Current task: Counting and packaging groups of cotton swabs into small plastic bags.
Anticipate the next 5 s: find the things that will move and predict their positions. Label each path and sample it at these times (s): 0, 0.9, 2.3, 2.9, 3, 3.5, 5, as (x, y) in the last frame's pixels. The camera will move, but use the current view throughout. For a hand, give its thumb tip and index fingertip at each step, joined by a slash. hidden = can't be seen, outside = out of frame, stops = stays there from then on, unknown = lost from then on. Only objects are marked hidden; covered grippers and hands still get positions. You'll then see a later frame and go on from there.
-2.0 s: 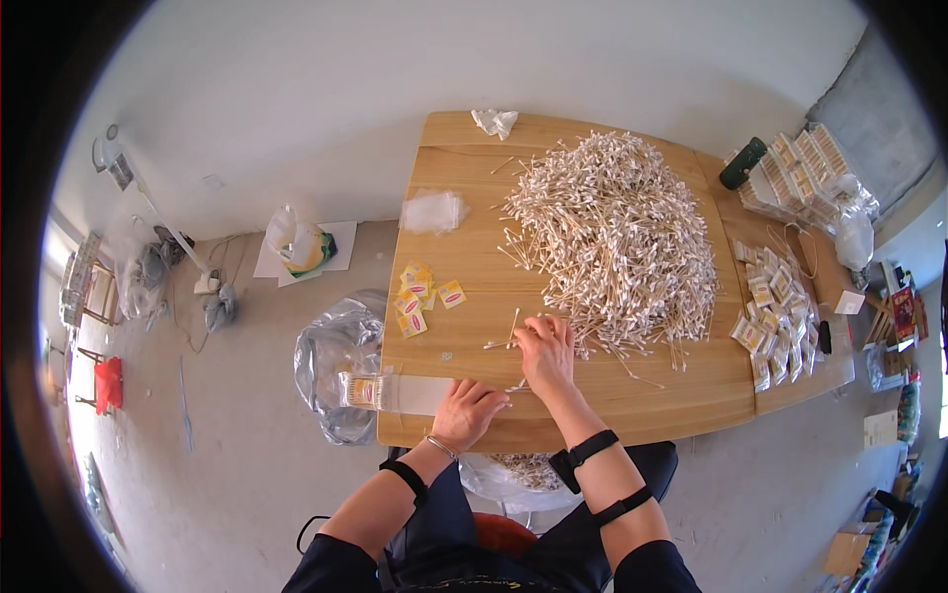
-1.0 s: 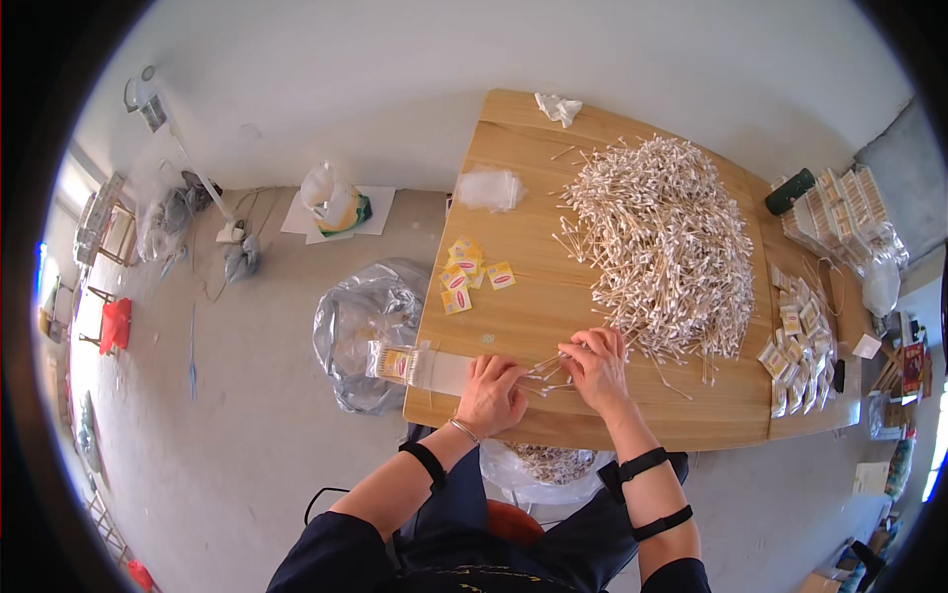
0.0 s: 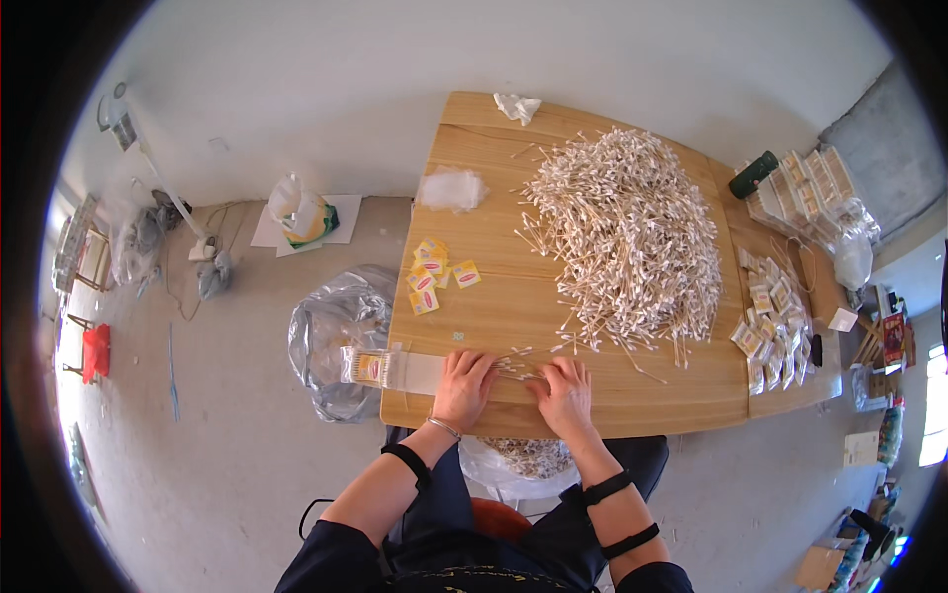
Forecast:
left hand: (494, 371)/(495, 358) (506, 389)/(491, 348) (527, 414)/(510, 355) (508, 379)/(487, 330) (486, 361)/(461, 324) (493, 364)/(473, 329) (525, 351)/(516, 316)
right hand: (537, 380)/(541, 368) (511, 336)/(507, 324) (556, 362)/(558, 347) (559, 360)/(555, 343) (551, 359)/(545, 339) (544, 354)/(541, 333) (544, 342)/(543, 340)

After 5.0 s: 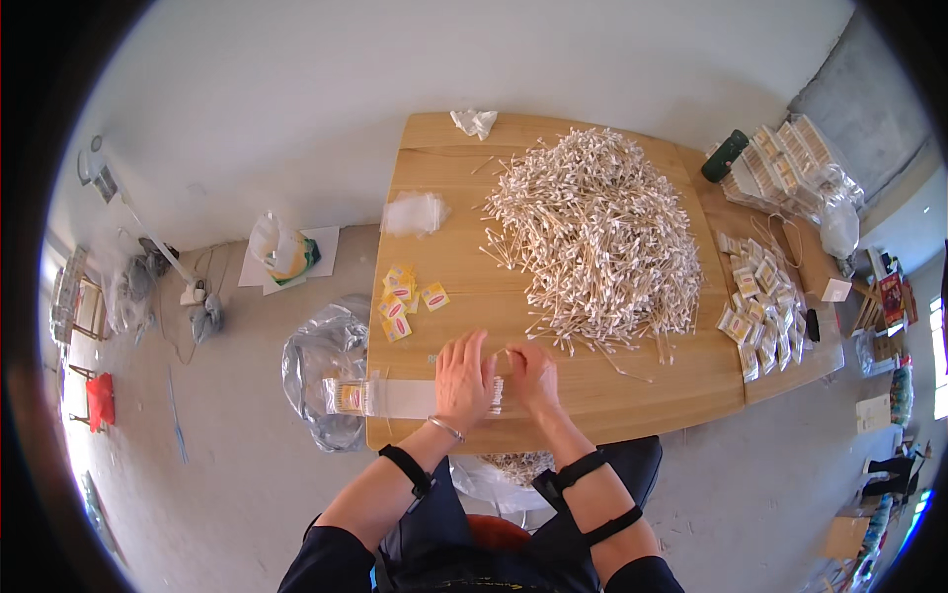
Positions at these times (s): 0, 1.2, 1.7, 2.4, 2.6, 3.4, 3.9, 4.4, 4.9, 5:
small bunch of cotton swabs: (487, 394) (476, 394) (478, 394) (483, 394) (482, 392) (473, 384) (464, 389) (469, 391) stops
left hand: (498, 366)/(485, 333) (469, 369)/(467, 369) (459, 369)/(459, 346) (471, 381)/(474, 371) (470, 379)/(472, 369) (445, 380)/(445, 356) (428, 372)/(433, 348) (437, 372)/(447, 349) (430, 382)/(441, 356) (432, 382)/(443, 355)
right hand: (518, 354)/(518, 352) (539, 339)/(541, 333) (486, 357)/(479, 351) (498, 377)/(502, 375) (504, 373)/(508, 371) (451, 423)/(464, 370) (474, 381)/(473, 353) (493, 375)/(482, 357) (486, 383)/(485, 361) (494, 375)/(493, 352)

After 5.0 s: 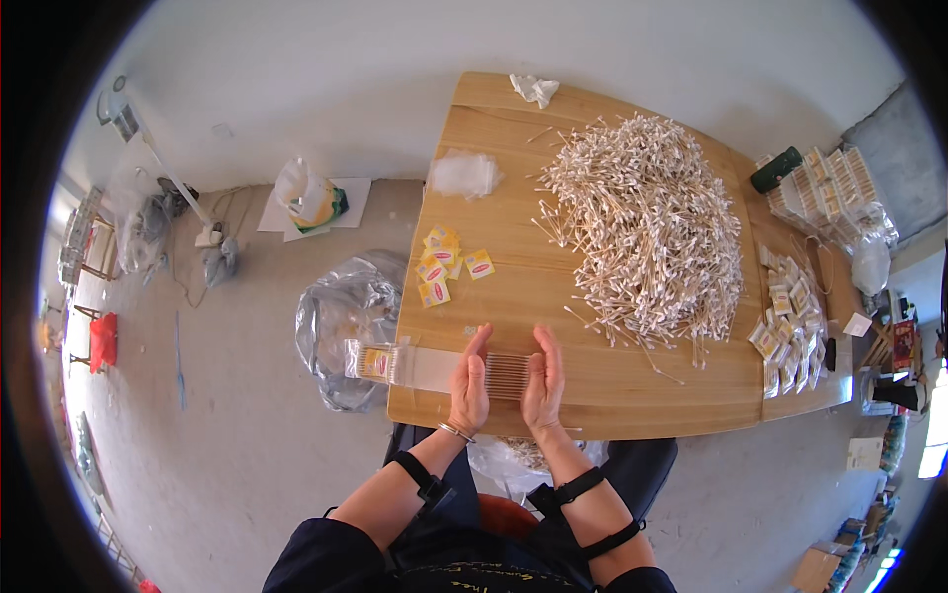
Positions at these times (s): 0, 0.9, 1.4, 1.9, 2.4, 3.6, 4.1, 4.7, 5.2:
left hand: (470, 356)/(483, 328) (465, 354)/(478, 326) (463, 347)/(478, 329) (496, 439)/(496, 396) (501, 437)/(495, 388) (510, 422)/(497, 368) (514, 416)/(493, 368) (496, 379)/(487, 353) (498, 343)/(492, 341)
right hand: (535, 355)/(536, 332) (534, 384)/(551, 349) (485, 402)/(527, 353) (480, 409)/(527, 351) (481, 408)/(528, 350) (489, 406)/(527, 350) (494, 404)/(527, 351) (481, 407)/(527, 351) (478, 407)/(525, 351)

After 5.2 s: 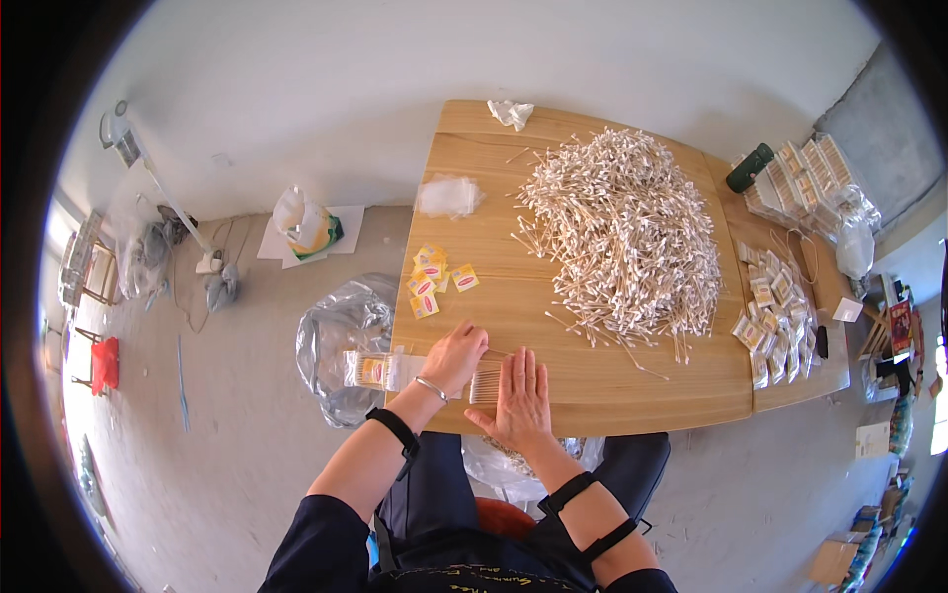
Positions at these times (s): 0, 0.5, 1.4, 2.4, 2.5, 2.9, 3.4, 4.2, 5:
small bunch of cotton swabs: (492, 382) (492, 383) (482, 381) (485, 387) (485, 386) (484, 387) (443, 378) (440, 380) (430, 380)
left hand: (486, 351)/(480, 349) (460, 356)/(457, 356) (456, 356)/(453, 333) (462, 376)/(471, 351) (460, 372)/(469, 347) (458, 372)/(469, 347) (416, 363)/(429, 340) unknown
right hand: (469, 412)/(512, 357) (474, 412)/(518, 355) (497, 374)/(491, 346) (474, 410)/(498, 369) (474, 408)/(498, 367) (473, 413)/(497, 372) (433, 404)/(456, 362) (430, 407)/(451, 365) (424, 406)/(441, 364)

